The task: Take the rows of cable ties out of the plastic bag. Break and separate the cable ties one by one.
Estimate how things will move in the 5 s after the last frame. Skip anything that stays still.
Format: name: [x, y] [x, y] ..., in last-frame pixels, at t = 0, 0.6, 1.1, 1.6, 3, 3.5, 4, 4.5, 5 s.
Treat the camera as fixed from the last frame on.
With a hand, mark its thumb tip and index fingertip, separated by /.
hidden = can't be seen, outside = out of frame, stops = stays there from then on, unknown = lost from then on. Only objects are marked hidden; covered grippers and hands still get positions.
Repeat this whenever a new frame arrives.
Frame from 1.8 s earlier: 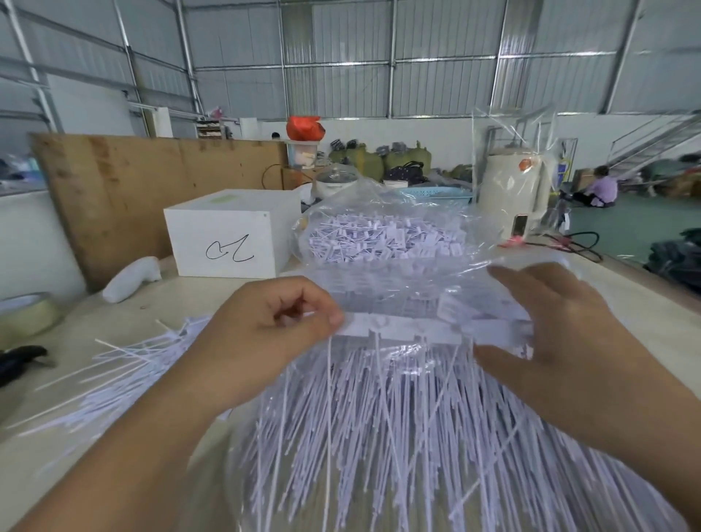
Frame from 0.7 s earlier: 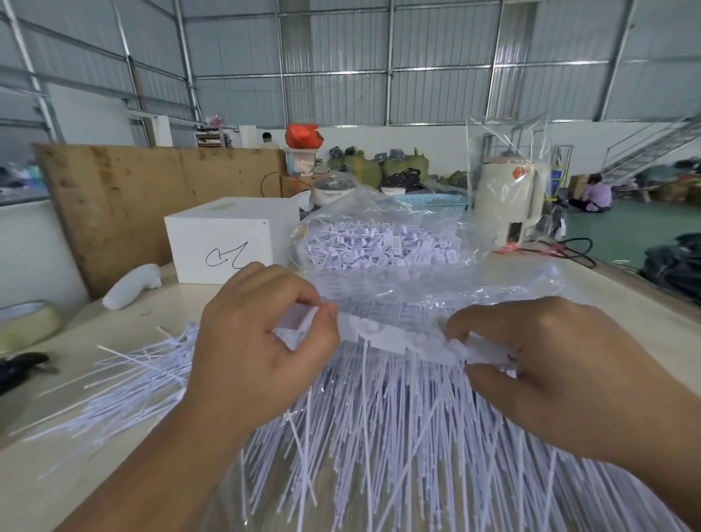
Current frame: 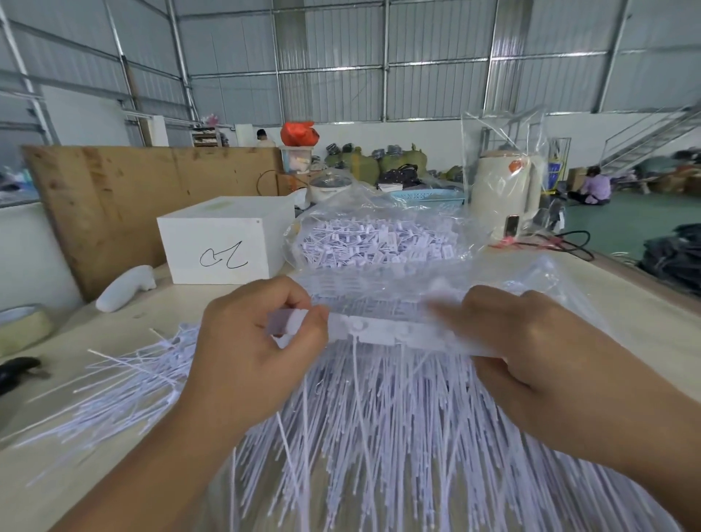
row of white cable ties: [381, 336] [383, 365] [387, 382] [368, 317] [400, 363] [395, 378] [398, 375] [387, 381] [368, 358]
left hand: [317, 304]/[308, 325] [428, 377]/[416, 360] [389, 434]/[357, 432] [355, 319]/[304, 360] [398, 378]/[444, 353] [389, 358]/[398, 383] [415, 392]/[441, 370] [382, 409]/[378, 397] [399, 360]/[357, 375]
right hand: [476, 347]/[412, 295] [373, 417]/[357, 354] [420, 376]/[426, 391] [457, 292]/[464, 322] [402, 369]/[402, 325] [415, 377]/[450, 396] [410, 380]/[412, 335] [408, 404]/[416, 383] [455, 287]/[493, 333]

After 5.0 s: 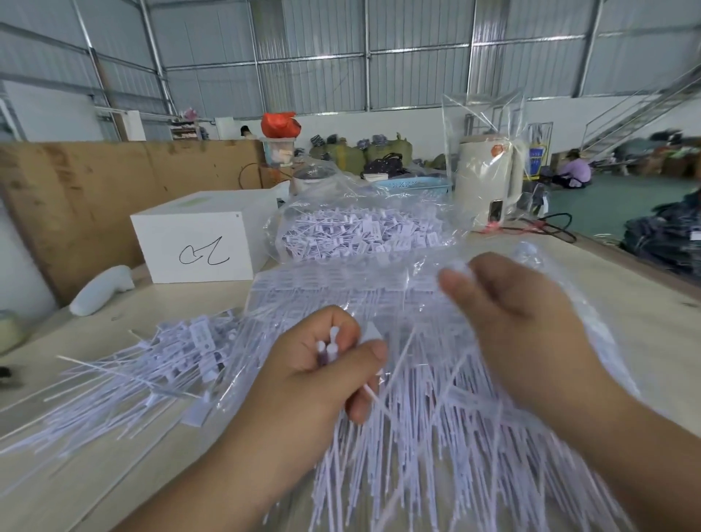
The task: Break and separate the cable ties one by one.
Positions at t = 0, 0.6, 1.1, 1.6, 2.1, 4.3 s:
row of white cable ties: [350, 349] [379, 397] [389, 392] [363, 344] [376, 390] [367, 364]
left hand: [382, 349]/[340, 366] [408, 428]/[445, 390] [433, 437]/[411, 419] [407, 376]/[363, 370] [406, 433]/[440, 367] [376, 399]/[399, 355]
right hand: [437, 271]/[477, 317] [379, 390]/[366, 338] [411, 394]/[440, 406] [402, 322]/[434, 365] [380, 390]/[389, 337] [390, 442]/[377, 339]

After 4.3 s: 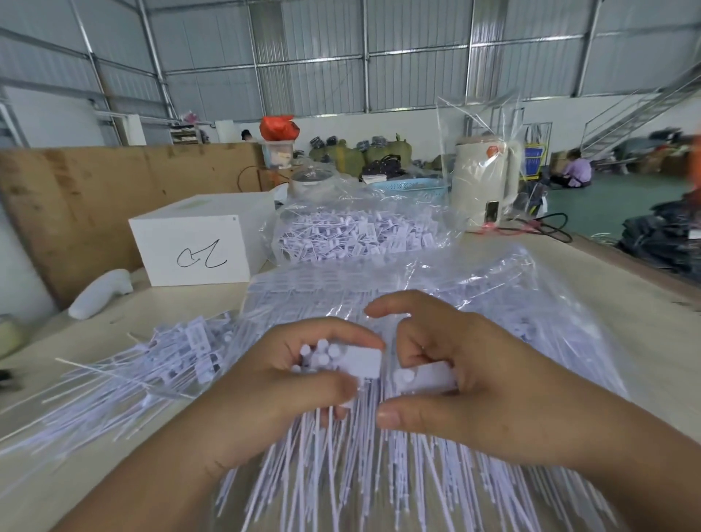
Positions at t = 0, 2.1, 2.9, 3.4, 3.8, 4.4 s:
row of white cable ties: [350, 364] [342, 401] [318, 332] [344, 408] [353, 400] [318, 334]
left hand: [360, 398]/[383, 355] [359, 440]/[377, 419] [357, 346]/[337, 337] [366, 442]/[402, 416] [372, 433]/[381, 420] [349, 352]/[340, 334]
right hand: [371, 440]/[359, 339] [340, 466]/[332, 364] [390, 297]/[438, 340] [346, 468]/[335, 350] [372, 438]/[403, 417] [408, 274]/[446, 318]

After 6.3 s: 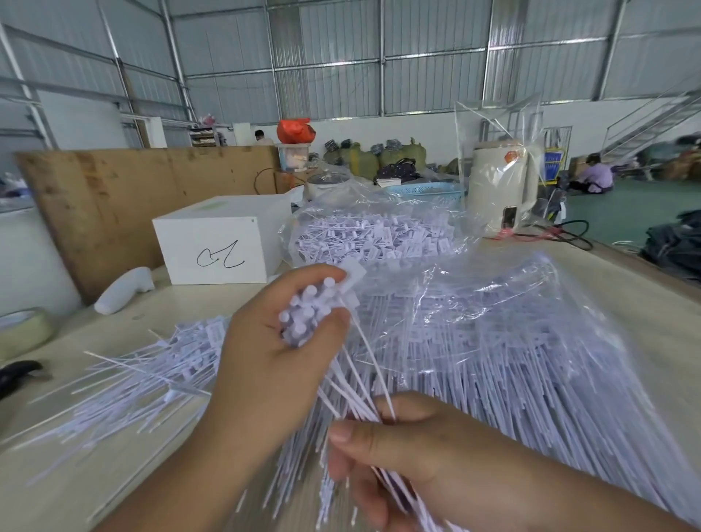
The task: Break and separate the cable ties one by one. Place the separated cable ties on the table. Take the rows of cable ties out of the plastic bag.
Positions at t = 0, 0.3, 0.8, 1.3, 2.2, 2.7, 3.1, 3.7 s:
row of white cable ties: [334, 329] [350, 311] [242, 274] [195, 270] [187, 353] hidden hidden hidden
clear plastic bag of cable ties: [433, 356] [433, 356] [433, 356] [433, 356] [423, 343] [417, 336] [426, 330] [424, 310]
left hand: [347, 312]/[353, 277] [376, 331]/[352, 277] [268, 281]/[258, 316] [194, 291]/[181, 297] [357, 385]/[373, 365] [282, 334]/[315, 293] [315, 330]/[319, 313] [332, 347]/[357, 316]
right hand: [324, 388]/[326, 438] [337, 377]/[345, 430] [320, 442]/[325, 438] [357, 419]/[361, 393] [405, 368]/[396, 324] [457, 365]/[434, 330] [379, 372]/[360, 333] [391, 370]/[388, 328]

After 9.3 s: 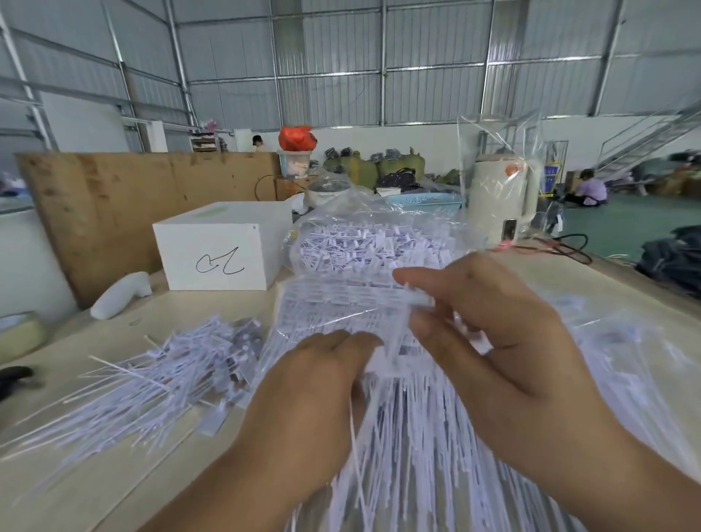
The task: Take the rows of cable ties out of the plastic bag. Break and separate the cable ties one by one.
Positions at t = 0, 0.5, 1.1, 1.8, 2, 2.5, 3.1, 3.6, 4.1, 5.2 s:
row of white cable ties: [422, 307] [395, 334] [405, 340] [372, 304] [358, 289] [379, 342] [382, 355] [394, 325] [435, 344] [402, 371]
right hand: [418, 314]/[388, 279] [384, 336]/[377, 336] [390, 347]/[403, 346] [414, 371]/[390, 339] [412, 369]/[393, 320] [432, 355]/[437, 342] [392, 360]/[438, 378] [442, 315]/[437, 315] [423, 341]/[454, 366] [410, 365]/[450, 400]

